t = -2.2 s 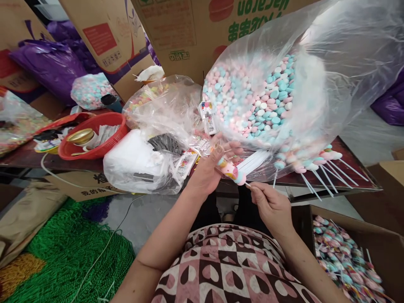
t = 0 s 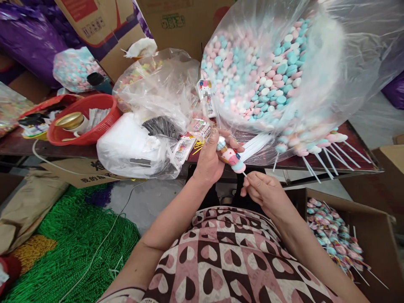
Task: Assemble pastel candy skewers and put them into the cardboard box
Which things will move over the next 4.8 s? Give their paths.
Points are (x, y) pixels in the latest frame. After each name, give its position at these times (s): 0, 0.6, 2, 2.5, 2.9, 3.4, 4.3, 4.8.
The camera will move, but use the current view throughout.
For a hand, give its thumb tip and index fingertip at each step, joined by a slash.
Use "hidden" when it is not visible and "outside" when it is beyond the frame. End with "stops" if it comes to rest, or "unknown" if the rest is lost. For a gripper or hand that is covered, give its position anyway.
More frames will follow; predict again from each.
pastel candy skewer in a printed clear wrapper: (231, 157) (232, 157) (224, 151) (221, 156) (229, 145) (225, 153) (221, 151) (222, 148)
left hand: (216, 127)/(228, 134) (221, 128)/(230, 134) (203, 122)/(217, 126) (209, 126)/(227, 135) (225, 134)/(231, 129) (203, 120)/(211, 121) (210, 124)/(219, 131) (220, 131)/(227, 132)
right hand: (248, 172)/(245, 184) (249, 176)/(244, 175) (249, 174)/(246, 175) (241, 179)/(240, 189) (243, 174)/(235, 176) (247, 174)/(243, 178) (244, 172)/(241, 169) (241, 169)/(238, 171)

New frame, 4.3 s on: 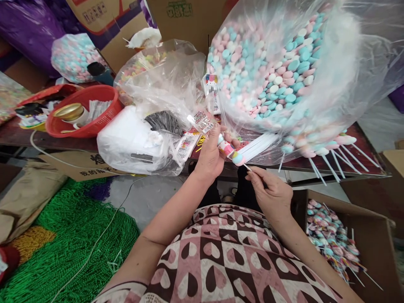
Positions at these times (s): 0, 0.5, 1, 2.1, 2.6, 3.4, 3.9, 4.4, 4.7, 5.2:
pastel candy skewer in a printed clear wrapper: (228, 149) (229, 146) (231, 147) (230, 141) (230, 147) (239, 140) (244, 147) (248, 151) (251, 151) (248, 149)
left hand: (218, 120)/(226, 128) (229, 128)/(235, 130) (239, 135)/(243, 138) (246, 146)/(251, 148) (235, 131)/(237, 138) (248, 155)/(251, 146) (250, 162)/(245, 170) (250, 164)/(247, 172) (247, 162)/(245, 170) (245, 161)/(244, 155)
right hand: (251, 172)/(246, 169) (247, 168)/(243, 170) (246, 168)/(240, 173) (245, 165)/(241, 173) (245, 169)/(241, 178) (261, 157)/(255, 155) (254, 161)/(248, 159) (252, 164)/(251, 167) (254, 168)/(252, 171) (252, 164)/(252, 162)

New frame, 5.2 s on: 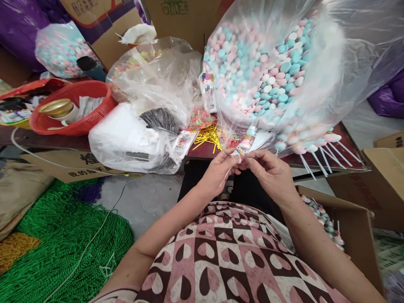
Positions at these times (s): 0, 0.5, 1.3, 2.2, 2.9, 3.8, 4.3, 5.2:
pastel candy skewer in a printed clear wrapper: (244, 146) (244, 147) (231, 146) (229, 144) (226, 145) (229, 138) (228, 138) (233, 139)
left hand: (242, 156)/(240, 151) (241, 156)/(240, 156) (231, 155)/(233, 156) (230, 153)/(228, 156) (230, 150)/(227, 155) (238, 148)/(227, 127) (236, 144)/(224, 127) (237, 153)/(240, 136)
right hand: (248, 159)/(248, 158) (239, 162)/(242, 144) (235, 154)/(236, 151) (235, 153)/(234, 153) (235, 152)/(232, 148) (232, 158)/(227, 162) (232, 159)/(225, 158) (238, 149)/(234, 150)

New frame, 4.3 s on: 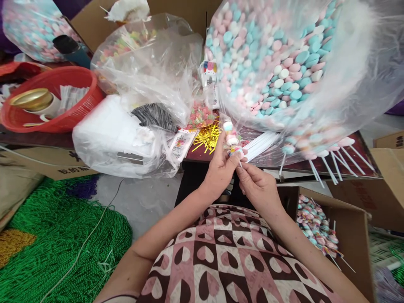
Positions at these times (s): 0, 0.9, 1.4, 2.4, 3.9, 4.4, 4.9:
pastel candy skewer in a printed clear wrapper: (234, 142) (239, 144) (237, 148) (243, 148) (243, 150) (245, 147) (240, 148)
left hand: (244, 151)/(229, 129) (243, 161)/(247, 140) (238, 157)/(240, 140) (243, 160)/(242, 141) (246, 159)/(246, 143) (245, 158)/(244, 148) (242, 159)/(242, 151)
right hand: (238, 168)/(229, 164) (244, 156)/(240, 156) (245, 153)/(243, 157) (248, 162)/(246, 165) (252, 158)/(250, 160) (249, 160)/(247, 158) (249, 158)/(244, 159)

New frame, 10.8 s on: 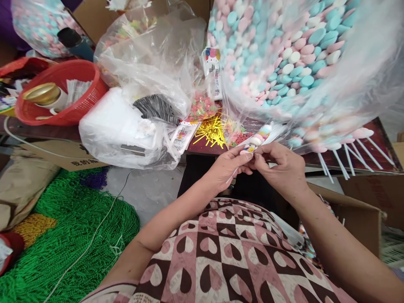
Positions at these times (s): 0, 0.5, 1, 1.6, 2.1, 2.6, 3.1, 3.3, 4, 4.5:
pastel candy skewer in a printed clear wrapper: (254, 143) (246, 143) (246, 144) (247, 144) (249, 147) (249, 147) (250, 145) (249, 142) (245, 142) (253, 144)
left hand: (256, 154)/(255, 151) (249, 153)/(242, 145) (251, 150)/(244, 147) (246, 154)/(242, 148) (253, 152)/(250, 146) (250, 153)/(245, 150) (253, 151)/(248, 144) (255, 152)/(250, 143) (249, 152)/(245, 147) (254, 151)/(249, 142)

